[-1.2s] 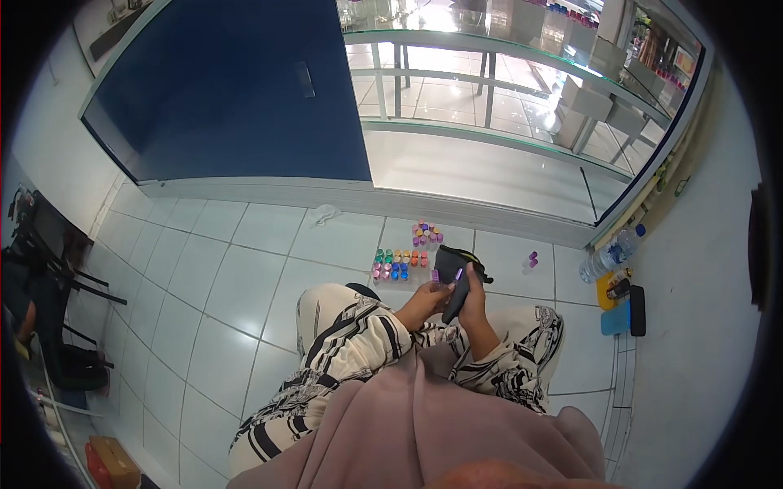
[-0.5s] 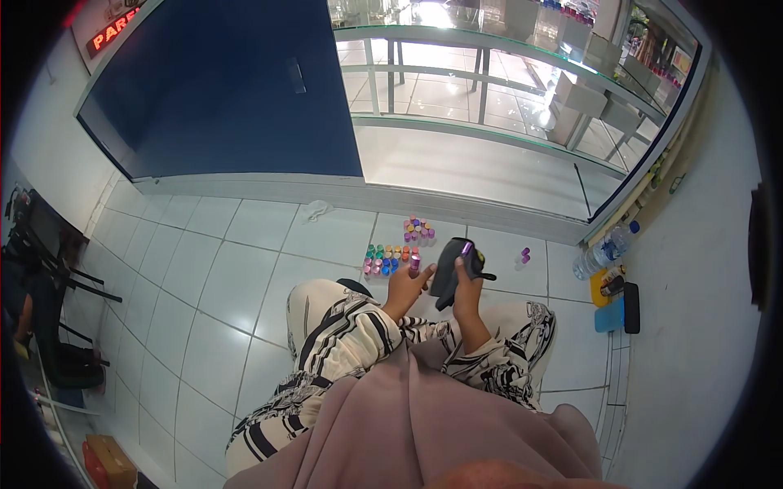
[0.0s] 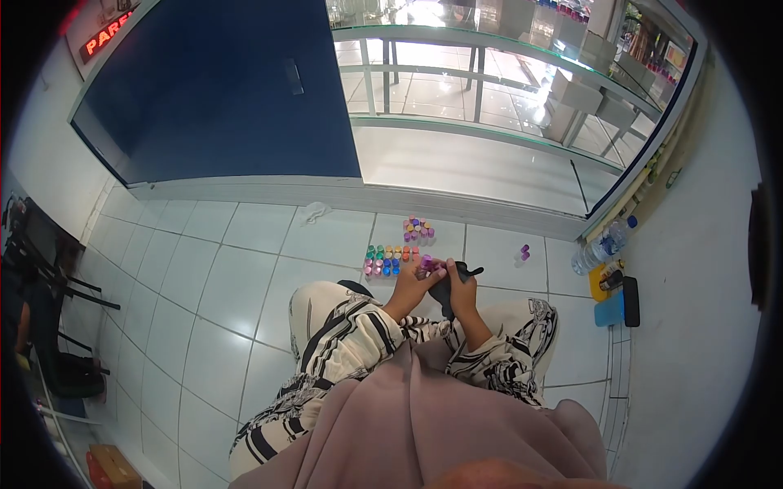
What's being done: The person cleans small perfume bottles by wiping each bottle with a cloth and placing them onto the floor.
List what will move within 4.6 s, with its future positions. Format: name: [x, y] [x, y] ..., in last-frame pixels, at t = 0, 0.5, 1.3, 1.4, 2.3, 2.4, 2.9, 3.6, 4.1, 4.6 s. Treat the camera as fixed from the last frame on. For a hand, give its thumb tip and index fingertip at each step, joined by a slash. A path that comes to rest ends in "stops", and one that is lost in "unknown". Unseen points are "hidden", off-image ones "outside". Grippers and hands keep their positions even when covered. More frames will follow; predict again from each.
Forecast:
dark gray and yellow cloth: [450, 285] [481, 261] [451, 282] [450, 280] [442, 288] [442, 294] [469, 264] [452, 277] [470, 268] [442, 269]
small purple-capped perfume bottle: [425, 264] [417, 260] [434, 268] [432, 267] [419, 261] [420, 259] [397, 244] [407, 252] [414, 258] [416, 259]
small purple-capped perfume bottle: [437, 265] [439, 271] hidden hidden [434, 268] [435, 267] [414, 244] [432, 272] [431, 260] [427, 261]
left hand: [443, 269]/[441, 263] [432, 266]/[426, 266] [445, 274]/[438, 271] [444, 272]/[437, 270] [437, 267]/[433, 268] [439, 267]/[435, 265] [411, 242]/[419, 247] [441, 276]/[438, 281] [437, 261]/[430, 262] [432, 274]/[435, 268]
right hand: [451, 260]/[442, 273] [481, 256]/[479, 256] [464, 253]/[450, 260] [465, 252]/[452, 260] [451, 261]/[444, 274] [452, 264]/[440, 272] [498, 256]/[480, 249] [442, 267]/[447, 275] [499, 256]/[478, 250] [444, 276]/[442, 265]

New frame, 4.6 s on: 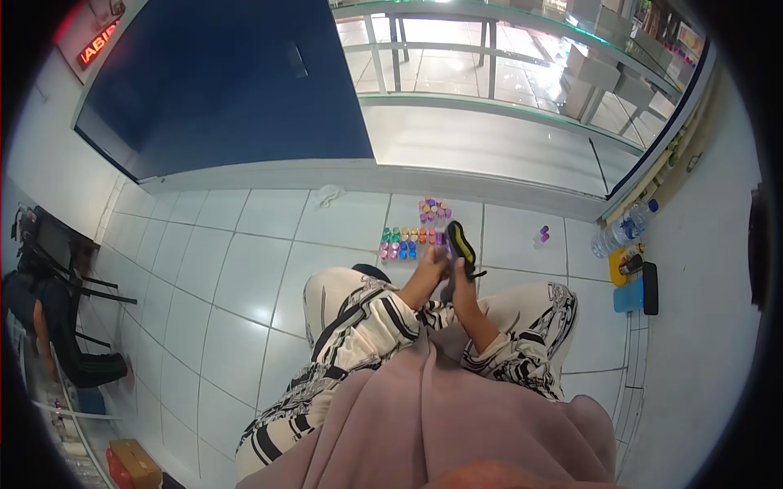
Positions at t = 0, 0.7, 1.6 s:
dark gray and yellow cloth: [459, 252] [473, 258] [454, 274]
small purple-capped perfume bottle: [432, 242] [453, 261] hidden
small purple-capped perfume bottle: [443, 243] [465, 273] [439, 277]
left hand: [448, 257]/[451, 251] [461, 267]/[459, 274] [435, 252]/[442, 265]
right hand: [461, 260]/[458, 247] [478, 245]/[469, 250] [454, 261]/[449, 266]

